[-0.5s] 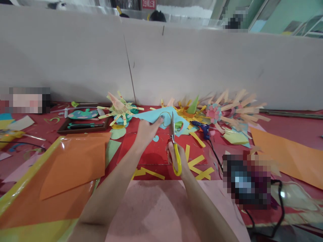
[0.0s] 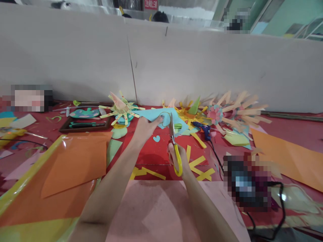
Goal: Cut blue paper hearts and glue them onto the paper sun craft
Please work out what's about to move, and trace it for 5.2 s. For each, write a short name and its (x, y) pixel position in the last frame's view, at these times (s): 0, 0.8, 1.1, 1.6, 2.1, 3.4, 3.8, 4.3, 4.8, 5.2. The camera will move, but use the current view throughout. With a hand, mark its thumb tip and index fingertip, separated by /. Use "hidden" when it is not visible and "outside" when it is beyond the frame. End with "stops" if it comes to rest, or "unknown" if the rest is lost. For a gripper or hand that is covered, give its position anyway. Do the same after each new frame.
light blue paper sheet: (161, 116) (160, 114) (159, 113) (158, 112) (160, 114) (157, 115) (162, 116) (169, 114) (173, 113) (173, 114)

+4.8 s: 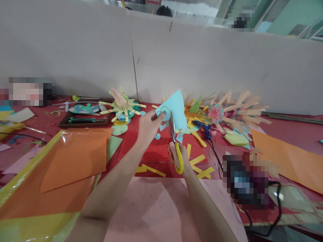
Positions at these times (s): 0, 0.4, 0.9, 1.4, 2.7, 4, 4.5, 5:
light blue paper sheet: (175, 110) (176, 112) (186, 118) (184, 117) (182, 117) (186, 122) (189, 126) (189, 126)
left hand: (164, 113)/(160, 121) (164, 113)/(161, 120) (170, 118)/(167, 124) (170, 117)/(167, 123) (170, 117)/(168, 123) (167, 116)/(165, 122) (166, 115)/(161, 122) (165, 114)/(159, 122)

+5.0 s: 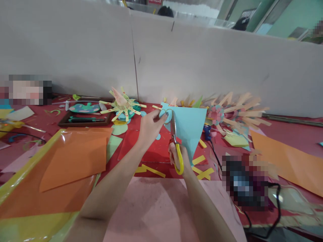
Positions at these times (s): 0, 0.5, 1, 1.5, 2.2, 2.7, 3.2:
left hand: (166, 114)/(160, 122) (165, 114)/(160, 121) (164, 114)/(158, 121) (169, 117)/(163, 123) (171, 122)/(167, 127) (170, 121)/(167, 127) (169, 120)/(167, 125)

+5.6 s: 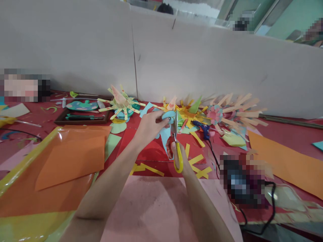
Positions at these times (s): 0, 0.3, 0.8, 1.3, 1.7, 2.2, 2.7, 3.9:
light blue paper sheet: (164, 133) (164, 134) (163, 134) (162, 135) (159, 136) (156, 138) (158, 138) (160, 139)
left hand: (168, 119)/(167, 122) (169, 120)/(167, 123) (169, 120)/(167, 123) (168, 119)/(165, 123) (163, 120)/(161, 124) (160, 121)/(156, 127) (162, 117)/(160, 120) (170, 125)/(167, 129)

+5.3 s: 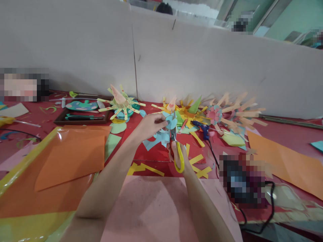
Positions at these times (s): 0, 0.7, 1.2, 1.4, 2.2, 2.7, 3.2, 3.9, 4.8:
left hand: (169, 123)/(166, 127) (168, 121)/(166, 126) (166, 120)/(163, 124) (165, 119)/(163, 122) (163, 115)/(162, 118) (160, 113)/(160, 116) (159, 112)/(158, 116) (160, 114)/(158, 117) (161, 117)/(159, 120)

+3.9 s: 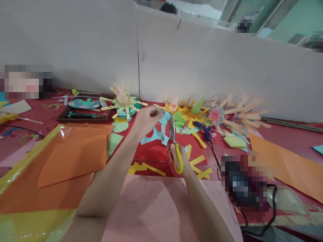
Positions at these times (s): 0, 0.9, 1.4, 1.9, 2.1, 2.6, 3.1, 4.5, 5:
yellow-handled scissors: (175, 142) (174, 142) (175, 140) (180, 137) (180, 130) (148, 123) (148, 120) stops
light blue paper sheet: (157, 136) (159, 137) (158, 138) (158, 138) (158, 138) (155, 139) (155, 138) hidden (78, 129)
small blue paper heart: (166, 118) (165, 119) (158, 116) hidden hidden hidden hidden hidden (138, 153)
left hand: (163, 114)/(162, 117) (164, 117)/(162, 120) (158, 114)/(158, 116) (150, 129)/(153, 129) (144, 136)/(147, 137) (145, 141)/(149, 142) (145, 141)/(149, 143) unknown
right hand: (170, 143)/(169, 151) (169, 142)/(171, 152) (168, 140)/(173, 149) (179, 139)/(179, 139) (180, 134)/(181, 132) (155, 124)/(153, 121) (152, 127)/(154, 127) (171, 113)/(169, 115) (173, 98)/(173, 99)

